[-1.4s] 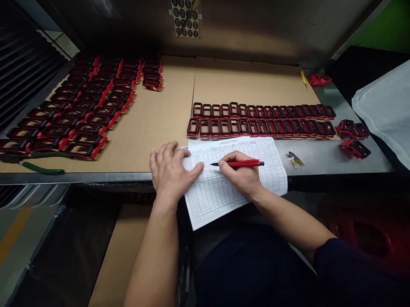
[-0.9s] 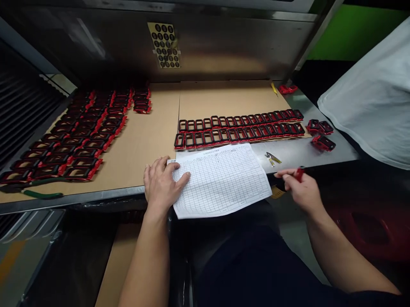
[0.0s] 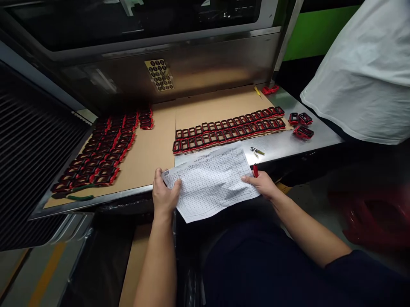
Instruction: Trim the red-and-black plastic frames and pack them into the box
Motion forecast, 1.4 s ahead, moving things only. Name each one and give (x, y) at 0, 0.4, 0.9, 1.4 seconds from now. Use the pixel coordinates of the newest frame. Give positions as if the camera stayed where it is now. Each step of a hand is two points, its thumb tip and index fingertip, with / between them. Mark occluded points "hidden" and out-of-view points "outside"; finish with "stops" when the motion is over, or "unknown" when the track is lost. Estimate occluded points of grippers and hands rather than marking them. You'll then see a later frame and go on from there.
white paper form: (211, 182) (208, 184) (183, 152) (129, 121)
red pen: (256, 171) (252, 167) (229, 138) (189, 72)
left hand: (178, 179)/(160, 167) (163, 184)/(160, 180) (123, 153)/(123, 154) (68, 109)/(88, 117)
right hand: (239, 179)/(240, 176) (236, 177)/(235, 176) (211, 146)/(215, 151) (168, 83)/(182, 101)

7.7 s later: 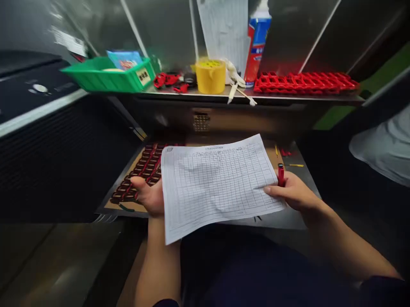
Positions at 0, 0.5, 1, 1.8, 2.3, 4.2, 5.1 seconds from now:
white paper form: (218, 183) (267, 219) (320, 257) (252, 207) (256, 209) (167, 220) (176, 211)
red pen: (281, 175) (352, 254) outside (324, 222) (324, 222) (186, 178) (165, 201)
left hand: (143, 172)/(184, 162) (254, 203)/(257, 209) (268, 209)/(266, 190) (215, 194)/(211, 180) (219, 204)/(221, 190) (154, 229)/(143, 221) (166, 215)/(153, 212)

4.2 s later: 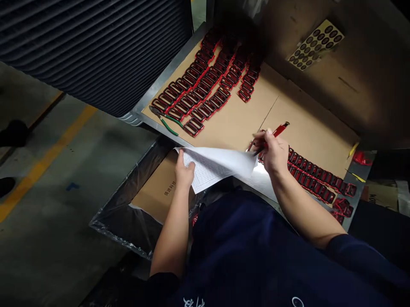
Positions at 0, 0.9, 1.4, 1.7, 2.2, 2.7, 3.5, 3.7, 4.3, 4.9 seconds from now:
white paper form: (217, 165) (224, 159) (227, 155) (226, 154) stops
red pen: (272, 136) (221, 144) (220, 148) (222, 152) stops
left hand: (192, 162)/(181, 147) (208, 155)/(194, 145) (211, 155)/(195, 145) (208, 156)/(196, 145) stops
right hand: (258, 131)/(244, 139) (219, 134)/(211, 144) (211, 146)/(208, 147) (210, 150)/(211, 152) stops

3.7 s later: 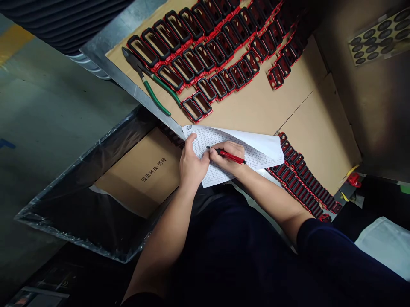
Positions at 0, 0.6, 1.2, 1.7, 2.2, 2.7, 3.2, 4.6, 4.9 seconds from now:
white paper form: (232, 151) (232, 151) (232, 152) (231, 151) (232, 152) (232, 152) (232, 153) (326, 228) hidden
red pen: (229, 155) (228, 156) (228, 155) (228, 156) (228, 155) (228, 155) (232, 151) outside hidden
left hand: (207, 151)/(196, 134) (207, 151)/(196, 134) (207, 151)/(196, 134) (207, 151)/(196, 134) (208, 151)/(196, 134) (207, 151)/(196, 134) (208, 150)/(196, 134) (255, 163)/(243, 97) unknown
right hand: (212, 148)/(212, 151) (211, 148)/(212, 151) (211, 148)/(212, 151) (211, 148)/(212, 151) (212, 147)/(212, 151) (212, 147)/(212, 151) (215, 145)/(216, 148) outside unknown

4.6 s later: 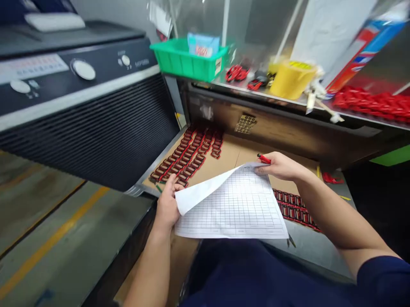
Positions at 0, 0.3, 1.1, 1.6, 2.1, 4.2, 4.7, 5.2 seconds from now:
white paper form: (232, 205) (248, 137) (195, 38) (195, 33) (202, 36) hidden hidden hidden
red pen: (264, 159) (332, 112) (226, 16) (196, 57) hidden hidden hidden hidden
left hand: (187, 190)/(179, 175) (201, 117)/(201, 111) (196, 43)/(191, 43) (185, 53)/(181, 49) (184, 57)/(179, 55) (255, 270)/(251, 262) unknown
right hand: (255, 169)/(259, 172) (301, 125)/(298, 126) (225, 33)/(229, 34) (202, 51)/(200, 50) unknown

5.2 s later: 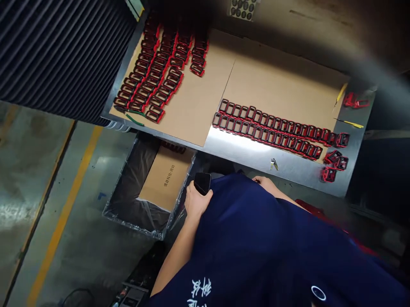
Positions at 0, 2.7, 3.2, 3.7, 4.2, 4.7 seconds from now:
red-and-black plastic frame: (329, 174) (329, 174) (329, 174) (328, 173) (230, 189) (232, 192)
red-and-black plastic frame: hidden hidden hidden (243, 184) (224, 190) (224, 194)

